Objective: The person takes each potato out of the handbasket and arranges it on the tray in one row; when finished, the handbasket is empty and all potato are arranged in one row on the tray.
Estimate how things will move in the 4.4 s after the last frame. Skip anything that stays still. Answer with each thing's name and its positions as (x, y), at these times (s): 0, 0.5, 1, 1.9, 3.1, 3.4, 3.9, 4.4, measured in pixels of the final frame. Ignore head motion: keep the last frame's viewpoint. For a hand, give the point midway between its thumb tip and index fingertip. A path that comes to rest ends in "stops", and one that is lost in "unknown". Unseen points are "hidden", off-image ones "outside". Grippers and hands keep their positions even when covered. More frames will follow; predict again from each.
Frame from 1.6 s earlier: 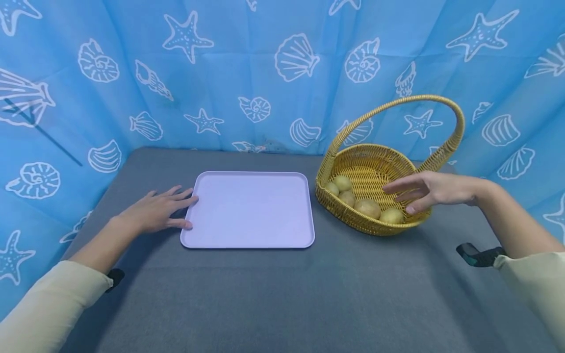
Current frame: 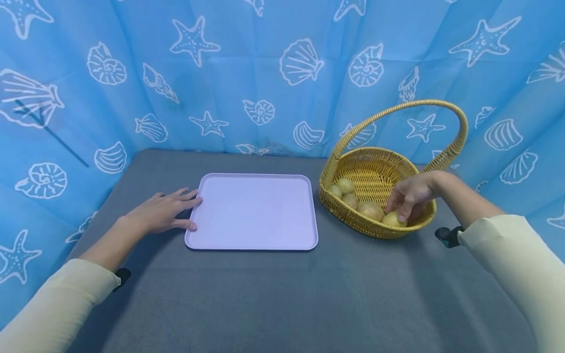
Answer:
oval yellow potato: (394, 220) (395, 220) (385, 200) (278, 215) (200, 235) stops
right hand: (399, 218) (398, 217) (391, 200) (285, 215) (206, 234) (203, 235) (254, 229) (349, 205)

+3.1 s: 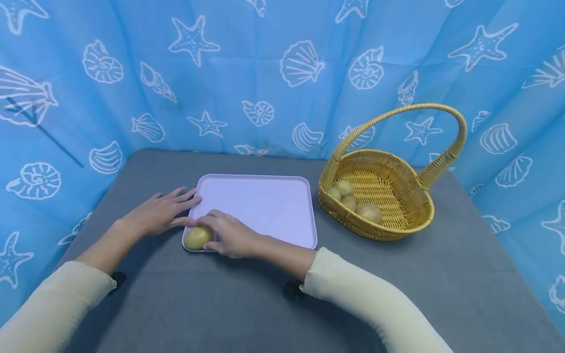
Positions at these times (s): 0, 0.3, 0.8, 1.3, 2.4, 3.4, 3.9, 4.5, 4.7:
large tan potato: (369, 213) (369, 213) (369, 213) (369, 213) (369, 213) (373, 213) (380, 204) (330, 226) (306, 234)
right hand: (204, 236) (202, 237) (253, 231) (349, 207) (377, 204) (377, 209) (383, 200) (335, 224) (310, 230)

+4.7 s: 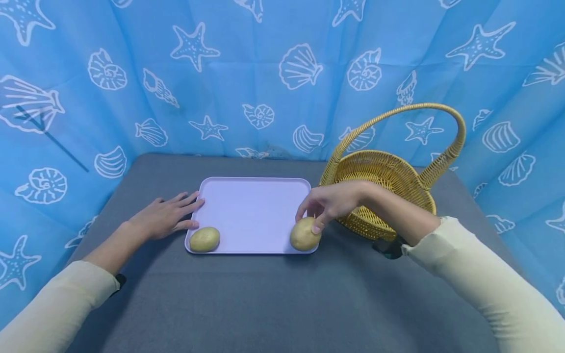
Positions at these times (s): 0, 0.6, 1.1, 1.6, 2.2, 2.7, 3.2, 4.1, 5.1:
large tan potato: (305, 234) (251, 236) (236, 236) (231, 236) stops
right hand: (311, 231) (257, 233) (242, 227) (238, 226) (258, 227) (318, 210) (353, 196) (358, 200) (357, 204)

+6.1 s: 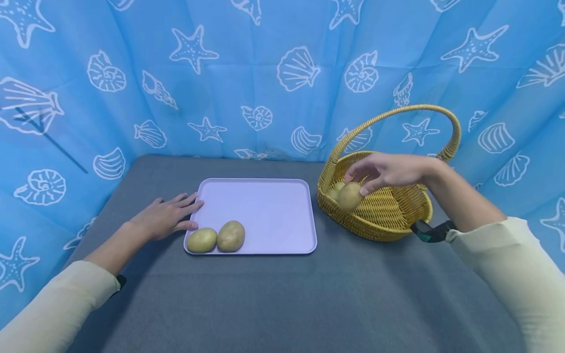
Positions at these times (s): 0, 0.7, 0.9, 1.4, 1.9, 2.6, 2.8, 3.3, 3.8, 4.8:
tapered brownish potato: (350, 197) (299, 223) (284, 231) (256, 237) stops
right hand: (357, 191) (306, 217) (291, 225) (265, 229) (262, 228) (300, 212) (324, 202) (350, 191) (351, 184) (347, 186)

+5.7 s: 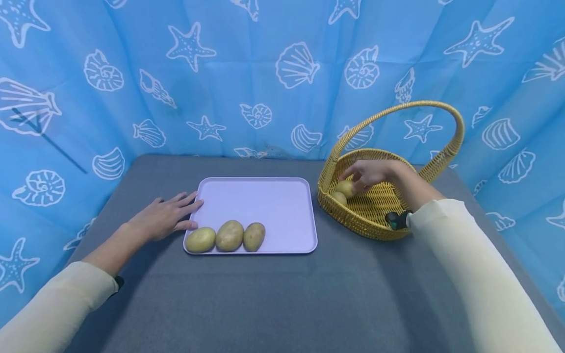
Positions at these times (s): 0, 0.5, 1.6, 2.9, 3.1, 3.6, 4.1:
small yellow potato: (345, 188) (355, 186) (288, 239) (278, 237) stops
right hand: (351, 188) (359, 186) (293, 236) (296, 231) (313, 224) (350, 204) (357, 196)

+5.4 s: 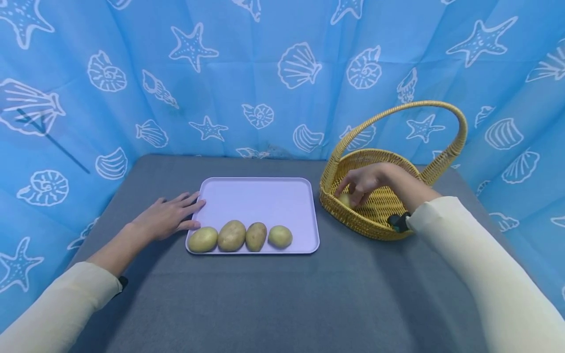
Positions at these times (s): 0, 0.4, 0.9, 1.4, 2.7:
small round potato: (347, 200) (348, 194) (349, 200) (322, 230) (303, 236)
right hand: (351, 201) (351, 193) (353, 202) (329, 233) (320, 226)

